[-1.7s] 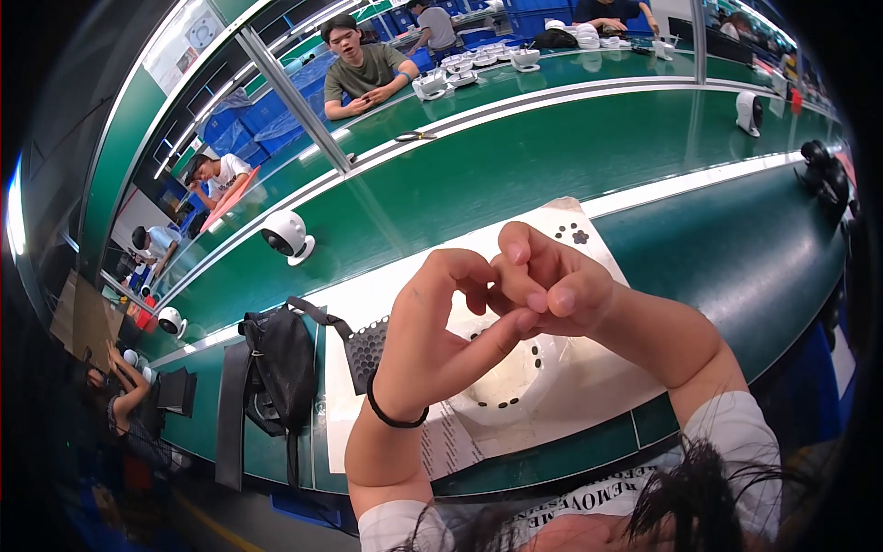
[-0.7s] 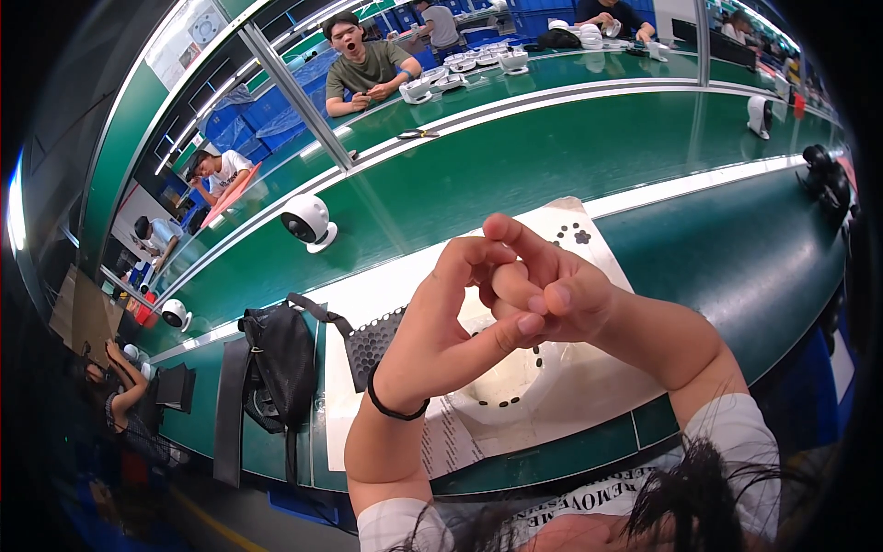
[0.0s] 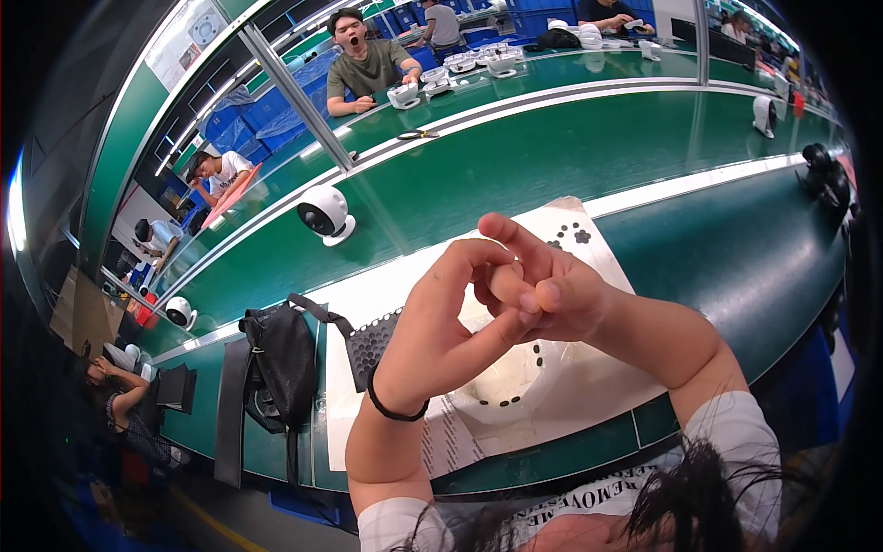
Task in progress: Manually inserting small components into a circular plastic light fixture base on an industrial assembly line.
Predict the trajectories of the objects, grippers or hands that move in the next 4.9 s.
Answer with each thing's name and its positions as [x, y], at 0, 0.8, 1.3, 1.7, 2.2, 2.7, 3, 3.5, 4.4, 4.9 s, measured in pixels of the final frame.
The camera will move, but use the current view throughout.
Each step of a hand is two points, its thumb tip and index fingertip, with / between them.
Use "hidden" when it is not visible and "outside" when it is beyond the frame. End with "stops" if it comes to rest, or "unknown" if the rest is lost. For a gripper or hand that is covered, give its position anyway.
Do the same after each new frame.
left hand: [528, 315]/[505, 259] [521, 325]/[503, 262] [524, 319]/[504, 262] [522, 325]/[507, 277] [521, 329]/[507, 282] [517, 322]/[503, 276] [513, 322]/[498, 277] [510, 344]/[501, 282] [473, 304]/[494, 268] [470, 303]/[492, 267]
right hand: [542, 289]/[472, 219] [548, 297]/[459, 223] [549, 293]/[458, 222] [550, 298]/[456, 232] [547, 301]/[451, 236] [546, 292]/[451, 230] [539, 290]/[449, 230] [539, 306]/[446, 234] [515, 253]/[463, 207] [511, 249]/[463, 209]

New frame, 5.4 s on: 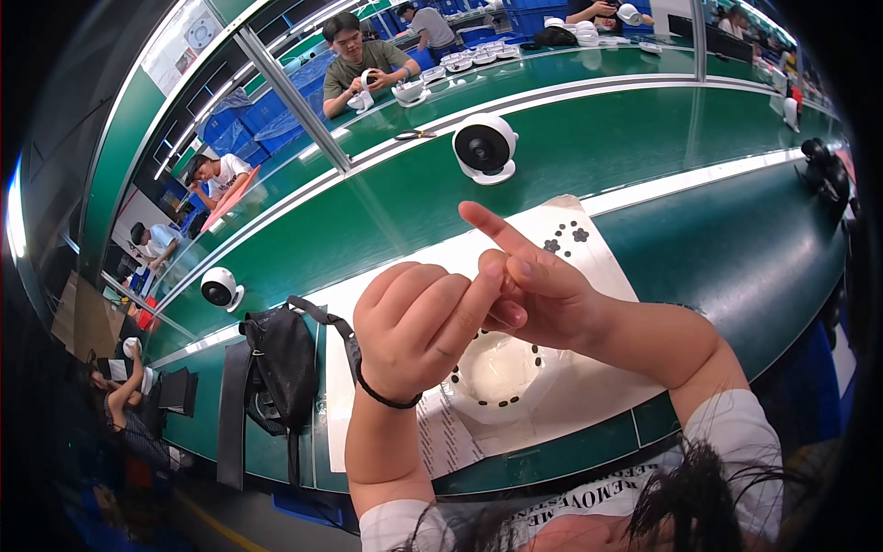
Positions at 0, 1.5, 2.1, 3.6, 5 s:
left hand: [472, 310]/[496, 265] [491, 311]/[509, 278] [492, 310]/[507, 278] [501, 294]/[509, 273] [499, 298]/[508, 267]
right hand: [517, 249]/[457, 212] [524, 266]/[454, 220] [527, 270]/[457, 217] [534, 250]/[476, 213] [533, 257]/[468, 219]

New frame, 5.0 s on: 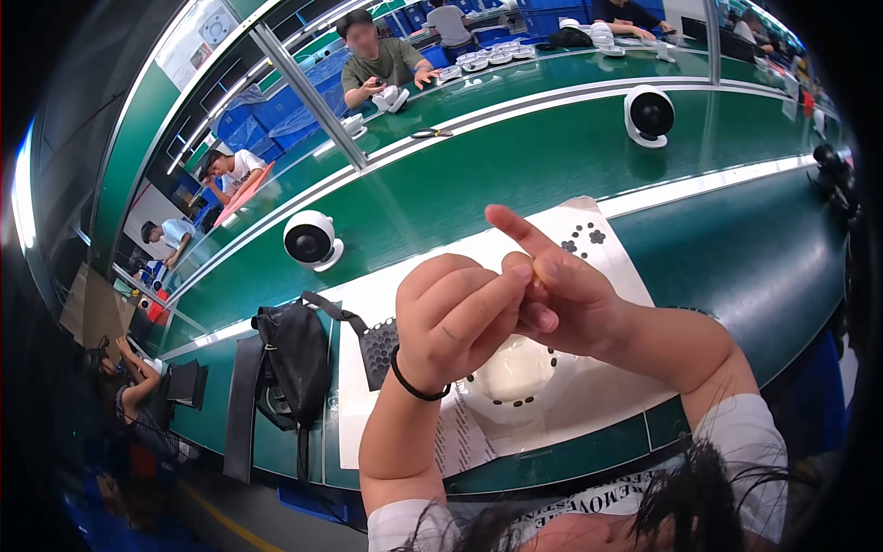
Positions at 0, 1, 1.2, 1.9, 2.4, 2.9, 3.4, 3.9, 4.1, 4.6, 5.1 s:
right hand: [552, 255]/[488, 216] [550, 260]/[485, 214] [549, 259]/[485, 216] [555, 245]/[497, 196] [551, 245]/[497, 193] [554, 239]/[503, 185] [542, 245]/[502, 186] [540, 248]/[499, 193] [541, 247]/[499, 193] [551, 244]/[502, 189] [548, 247]/[504, 188]

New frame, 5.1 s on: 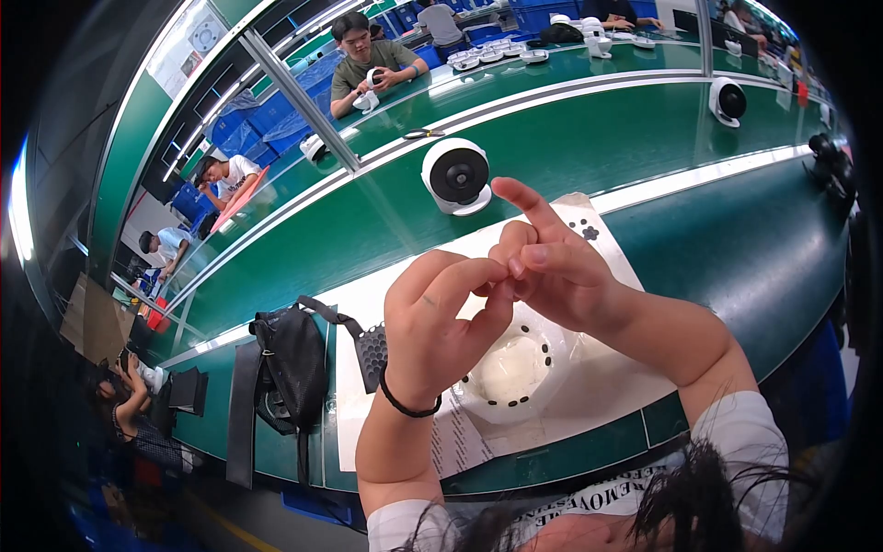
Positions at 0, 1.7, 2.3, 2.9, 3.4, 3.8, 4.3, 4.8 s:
left hand: [502, 285]/[499, 271] [495, 287]/[491, 274] [498, 278]/[495, 276] [503, 279]/[502, 271] [499, 279]/[497, 272] [494, 284]/[490, 276] [484, 294]/[481, 283] [485, 299]/[481, 291]
right hand: [534, 248]/[489, 189] [536, 239]/[492, 201] [532, 238]/[488, 202] [534, 237]/[491, 194] [529, 241]/[495, 192] [526, 246]/[488, 197] [544, 232]/[486, 204] [548, 235]/[483, 207]

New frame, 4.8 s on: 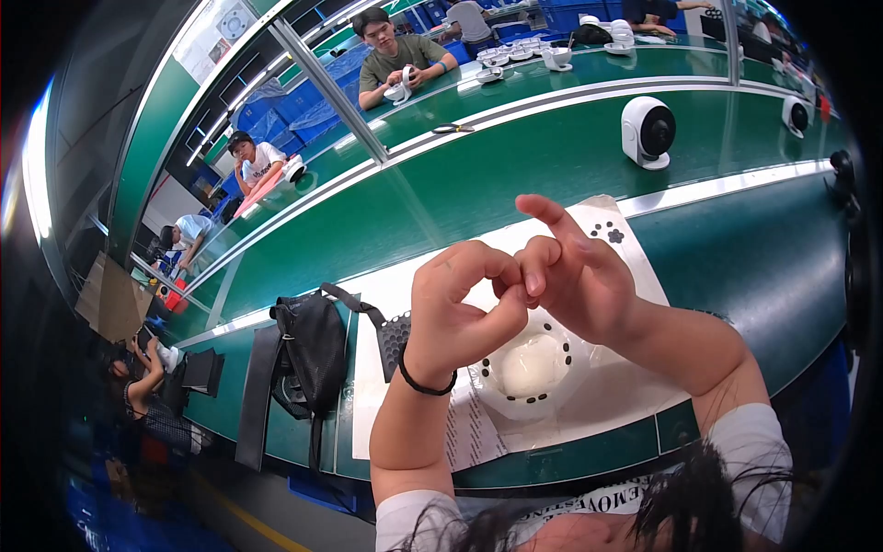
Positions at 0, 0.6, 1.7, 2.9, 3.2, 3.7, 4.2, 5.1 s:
left hand: [512, 293]/[509, 285] [523, 277]/[521, 266] [516, 271]/[513, 262] [524, 262]/[522, 254] [523, 261]/[521, 255] [522, 265]/[521, 257] [516, 262]/[511, 253] [506, 272]/[505, 265]
right hand: [576, 235]/[514, 204] [560, 257]/[523, 190] [547, 255]/[518, 193] [578, 230]/[526, 186] [577, 232]/[525, 186] [579, 235]/[524, 186] [568, 245]/[523, 188] [565, 254]/[514, 205]

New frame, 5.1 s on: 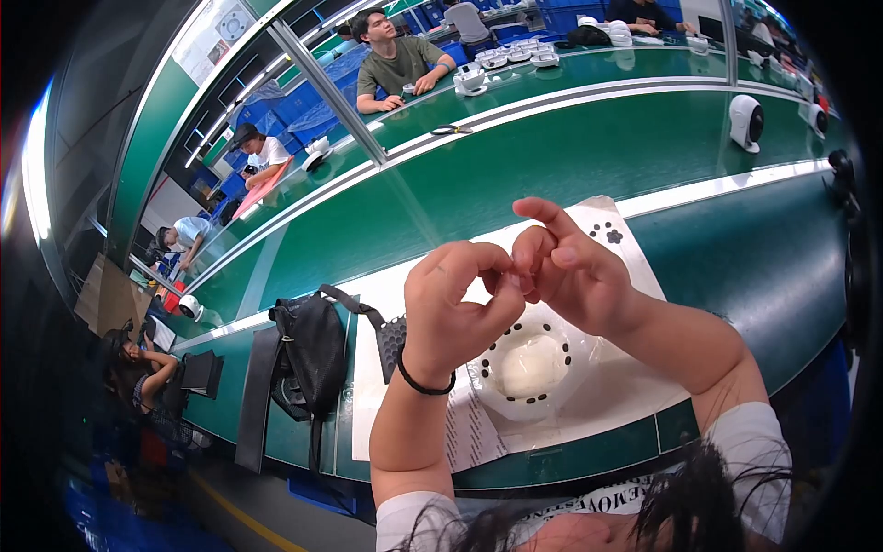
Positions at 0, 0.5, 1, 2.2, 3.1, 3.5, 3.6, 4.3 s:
left hand: [503, 275]/[502, 267] [528, 277]/[517, 261] [544, 292]/[536, 265] [513, 291]/[527, 259] [526, 282]/[529, 262] [528, 283]/[531, 261] [526, 283]/[528, 261] [519, 277]/[519, 268]
right hand: [562, 256]/[511, 208] [559, 264]/[514, 206] [577, 286]/[516, 218] [558, 265]/[509, 206] [563, 270]/[511, 214] [558, 270]/[506, 206] [558, 269]/[508, 204] [557, 261]/[516, 198]

